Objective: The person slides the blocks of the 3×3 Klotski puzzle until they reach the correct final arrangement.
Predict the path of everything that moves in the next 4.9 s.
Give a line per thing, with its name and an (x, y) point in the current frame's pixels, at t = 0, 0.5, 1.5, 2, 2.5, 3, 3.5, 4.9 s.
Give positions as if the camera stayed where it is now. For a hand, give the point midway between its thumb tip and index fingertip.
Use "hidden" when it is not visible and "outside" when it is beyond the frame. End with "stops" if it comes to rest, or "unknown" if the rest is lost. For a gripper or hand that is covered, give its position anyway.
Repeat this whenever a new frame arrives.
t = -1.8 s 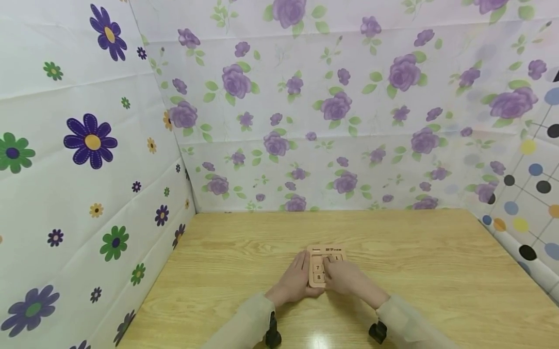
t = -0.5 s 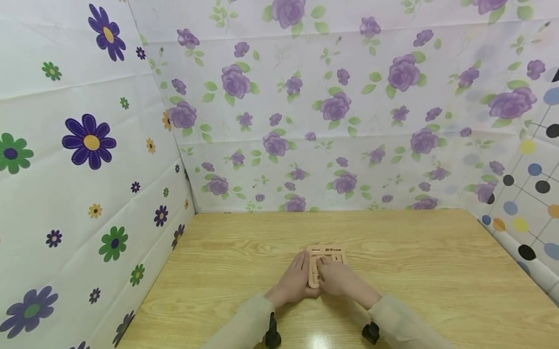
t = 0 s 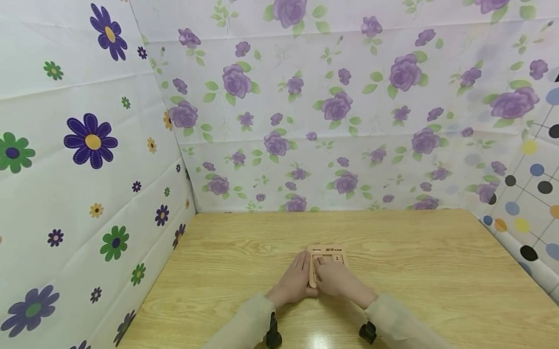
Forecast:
right hand: (311, 266) (310, 266) (327, 264) (329, 264) (326, 265) (322, 265) (320, 266) (331, 272)

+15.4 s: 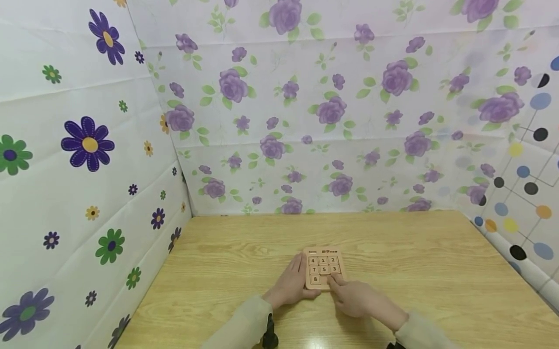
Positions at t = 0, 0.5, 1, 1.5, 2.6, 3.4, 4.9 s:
wooden number 8 tile: (315, 279) (316, 279) (317, 280) (323, 280) (327, 279) (325, 279) hidden
right hand: (327, 286) (315, 286) (315, 288) (319, 288) (325, 287) (318, 283) (312, 281)

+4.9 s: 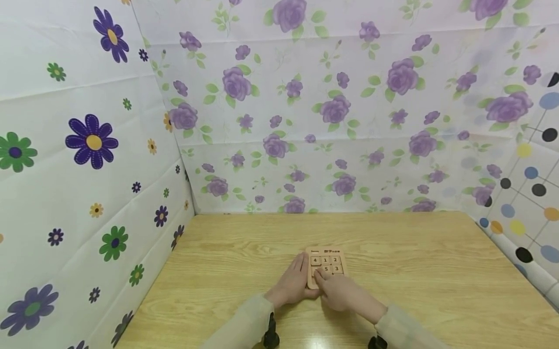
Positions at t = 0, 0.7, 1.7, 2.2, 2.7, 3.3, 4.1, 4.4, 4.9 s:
right hand: (314, 281) (314, 284) (314, 286) (313, 283) (312, 274) stops

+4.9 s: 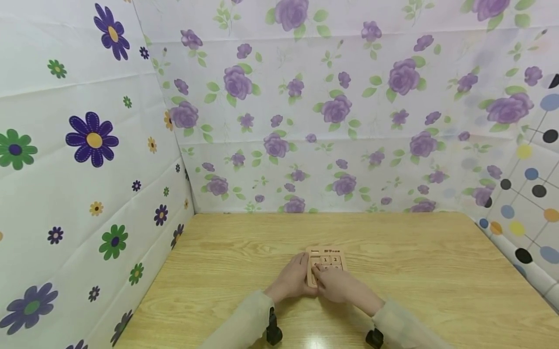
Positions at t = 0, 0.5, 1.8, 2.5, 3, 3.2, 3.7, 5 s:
right hand: (310, 273) (310, 277) (319, 268) (313, 267) (311, 268) (310, 268) (311, 267) (329, 265)

